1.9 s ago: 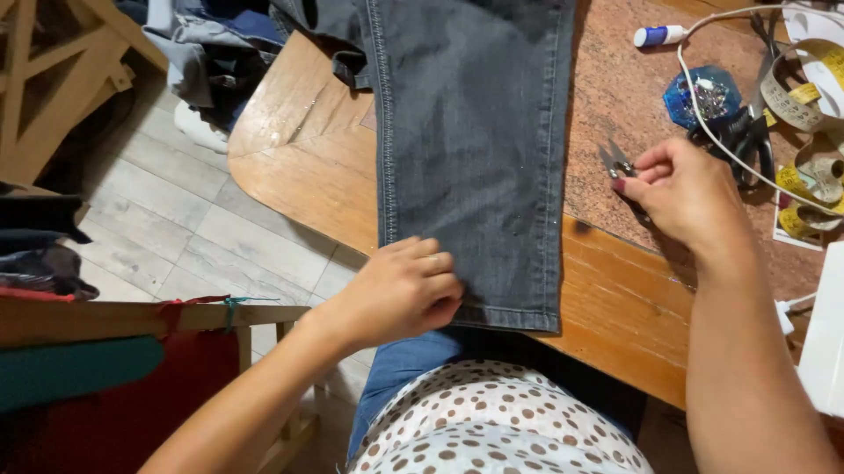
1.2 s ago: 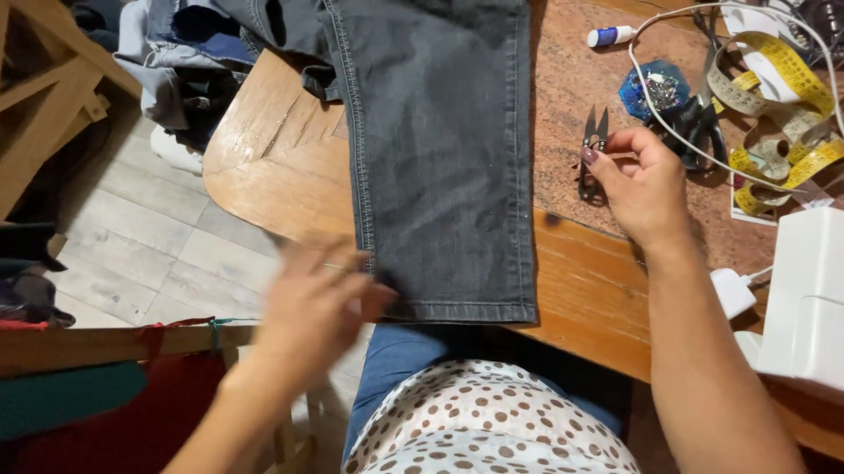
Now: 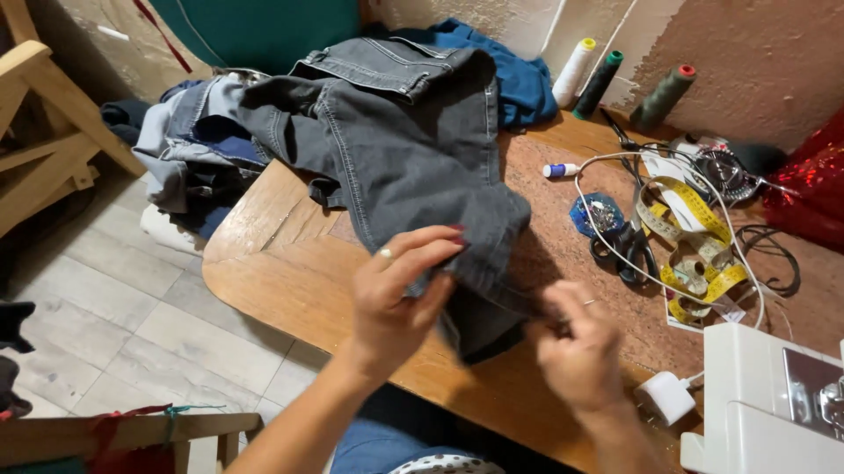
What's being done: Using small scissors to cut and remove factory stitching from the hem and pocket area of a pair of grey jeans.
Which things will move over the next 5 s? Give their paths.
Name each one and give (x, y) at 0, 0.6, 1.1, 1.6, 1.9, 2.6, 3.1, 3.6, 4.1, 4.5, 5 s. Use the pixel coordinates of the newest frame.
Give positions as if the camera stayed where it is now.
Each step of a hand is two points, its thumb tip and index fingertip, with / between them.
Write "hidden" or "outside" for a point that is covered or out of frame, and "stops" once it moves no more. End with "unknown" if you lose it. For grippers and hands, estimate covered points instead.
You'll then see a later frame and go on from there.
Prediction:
grey jeans: (419, 158) (412, 156) (425, 170) (423, 177) (429, 172) (422, 170) stops
small black thread snips: (557, 321) (562, 294) (547, 279) (535, 268) (530, 268) (522, 366) (500, 359) (499, 359) (498, 358) (502, 362) (500, 370)
left hand: (451, 267)/(457, 248) (415, 259)/(454, 217) (425, 371)/(463, 339) (457, 361)/(479, 313) (464, 359)/(494, 312) (463, 328)/(475, 302) (458, 326)/(475, 304) (457, 326)/(475, 306) (458, 326)/(476, 305) (461, 339)/(479, 335) (471, 351)/(482, 340)
right hand: (542, 320)/(541, 297) (560, 288)/(535, 283) (546, 256)/(528, 261) (518, 272)/(507, 268) (512, 269)/(506, 263) (505, 364)/(506, 381) (488, 359)/(502, 361) (486, 360)/(499, 361) (485, 359)/(499, 358) (489, 362)/(499, 364) (485, 367)/(487, 380)

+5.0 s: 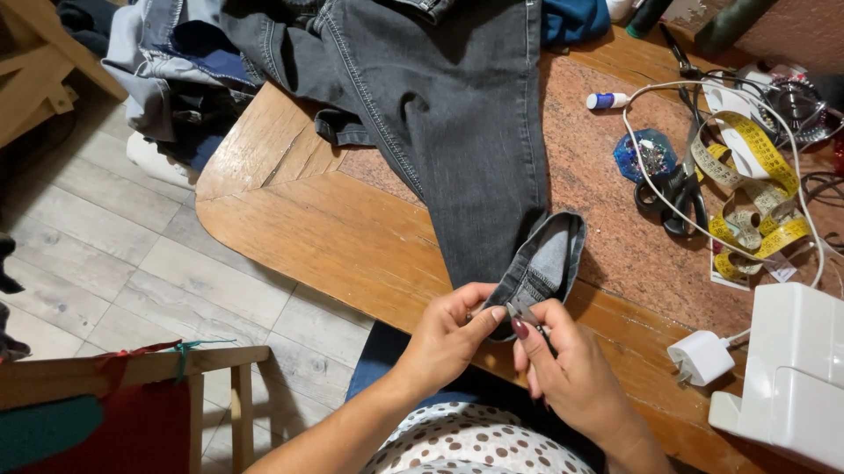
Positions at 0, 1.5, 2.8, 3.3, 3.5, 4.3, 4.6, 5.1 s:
left hand: (504, 309)/(515, 296) (505, 307)/(518, 300) (491, 290)/(509, 286) (499, 296)/(512, 298) (495, 295)/(509, 296) (498, 299)/(514, 294) (504, 302)/(517, 299) (505, 305)/(518, 299)
right hand: (518, 325)/(518, 339) (522, 316)/(523, 337) (518, 310)/(523, 334) (515, 317)/(519, 336) (518, 316)/(522, 337) (517, 317)/(525, 315) (516, 313)/(522, 321) (519, 319)/(527, 326)

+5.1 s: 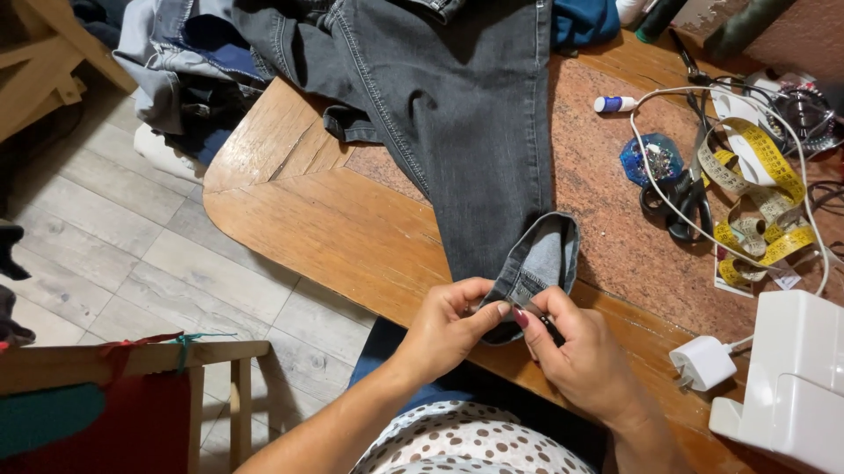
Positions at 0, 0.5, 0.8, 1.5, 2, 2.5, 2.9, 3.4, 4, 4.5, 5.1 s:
small black thread snips: (541, 321) (542, 323) (534, 314) (539, 312) (537, 309) (539, 313) (540, 310) (540, 310) (541, 311) (541, 306) (527, 292)
left hand: (509, 305)/(522, 299) (513, 308)/(517, 307) (517, 308)/(519, 308) (508, 299)/(513, 294) (507, 297)/(513, 293) (506, 297)/(513, 293) (506, 297)/(513, 293) (507, 297)/(513, 293) (506, 296)/(513, 292) (508, 300)/(513, 296) (509, 309)/(501, 323)
right hand: (522, 319)/(530, 327) (521, 320)/(528, 330) (517, 313)/(523, 331) (522, 312)/(528, 333) (520, 308)/(526, 329) (517, 311)/(527, 330) (523, 309)/(531, 328) (523, 309)/(531, 327) (523, 311)/(532, 316) (519, 306)/(531, 317) (516, 293)/(527, 311)

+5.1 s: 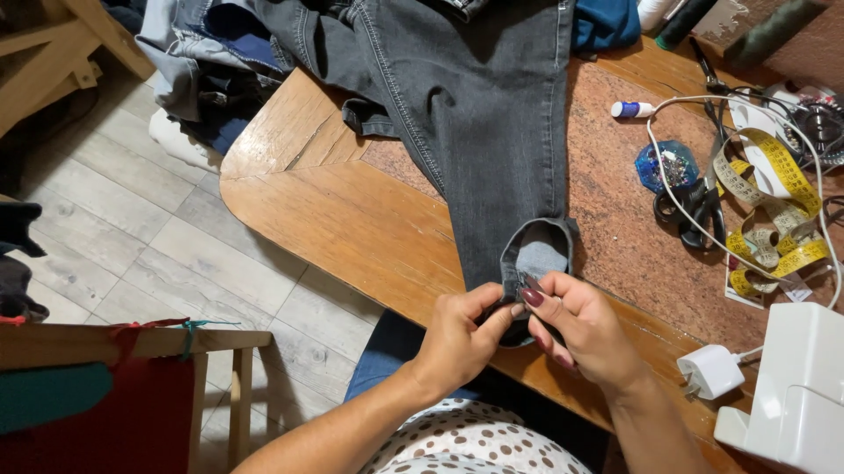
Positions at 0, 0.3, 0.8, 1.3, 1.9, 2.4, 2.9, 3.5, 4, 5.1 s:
left hand: (520, 308)/(511, 321) (516, 300)/(525, 296) (507, 282)/(518, 272) (495, 271)/(513, 284) (496, 270)/(512, 284) (497, 271)/(512, 288) (509, 287)/(519, 282) (513, 296)/(521, 290) (489, 267)/(503, 271) (487, 273)/(480, 277)
right hand: (527, 292)/(537, 311) (531, 289)/(530, 307) (540, 299)/(547, 314) (526, 300)/(534, 320) (523, 303)/(532, 319) (521, 301)/(530, 311) (526, 292)/(534, 315) (528, 286)/(524, 304) (540, 290)/(535, 292) (523, 302)/(540, 280)

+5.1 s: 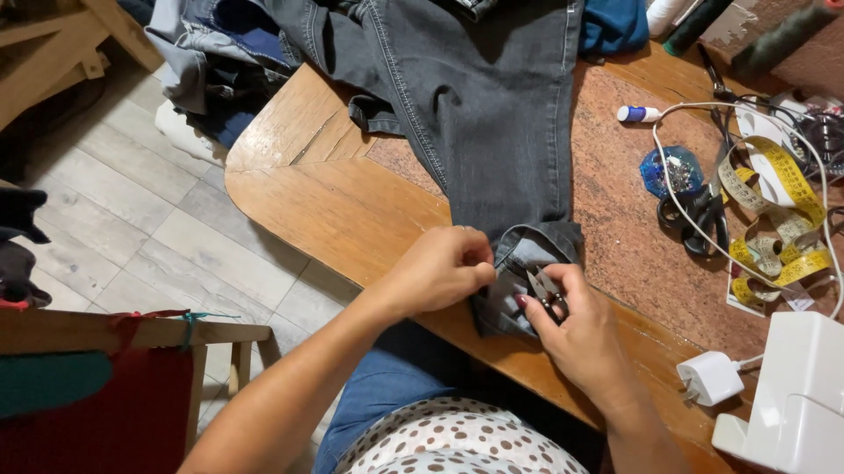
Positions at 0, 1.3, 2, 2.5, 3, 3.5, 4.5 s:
grey jeans: (489, 99) (486, 98) (485, 93) (475, 91) (479, 83) (489, 88) (480, 109)
small black thread snips: (549, 294) (592, 285) (653, 252) (625, 249) (681, 153) (839, 108) (617, 297)
left hand: (488, 272)/(481, 276) (546, 289)/(536, 295) (562, 302)/(521, 277) (518, 252)/(510, 216) (486, 210)/(474, 206) (710, 367)/(719, 342) (530, 308)/(521, 300)
right hand: (524, 302)/(541, 281) (552, 281)/(560, 297) (605, 250)/(627, 241) (602, 261)/(608, 251) (666, 137)/(657, 123) (757, 76)/(799, 68) (582, 292)/(586, 270)

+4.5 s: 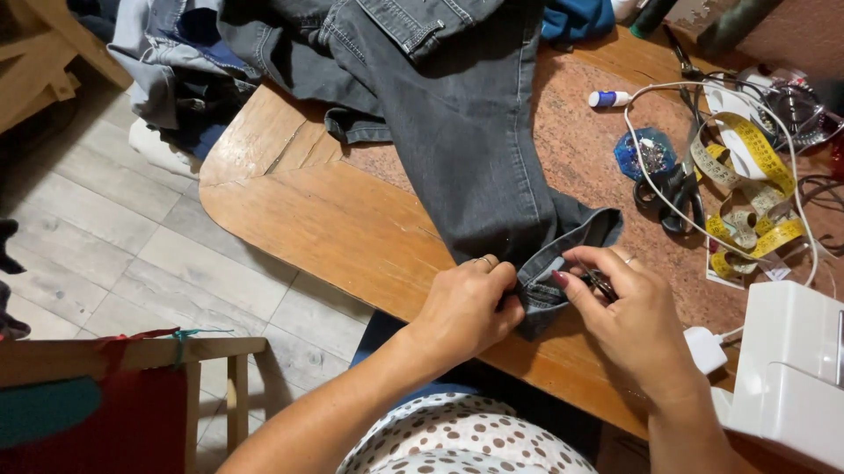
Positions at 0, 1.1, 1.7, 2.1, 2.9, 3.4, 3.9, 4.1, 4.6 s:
grey jeans: (448, 105) (463, 116) (464, 118) (462, 115) (471, 113) stops
small black thread snips: (596, 282) (663, 332) (605, 349) (599, 341) stops
left hand: (513, 299)/(504, 292) (586, 300)/(589, 292) (589, 296)/(581, 295) (588, 296)/(580, 294) (588, 296)/(580, 298) (584, 295)/(576, 294) (599, 303)/(596, 301) (592, 299)/(589, 297) (584, 294)/(576, 294)
right hand: (561, 280)/(564, 257) (688, 298)/(630, 293) (612, 317)/(577, 337) (604, 313)/(578, 332) (597, 310)/(585, 337) (600, 313)/(577, 333) (603, 304)/(579, 324) (600, 306)/(580, 326) (603, 313)/(583, 336)

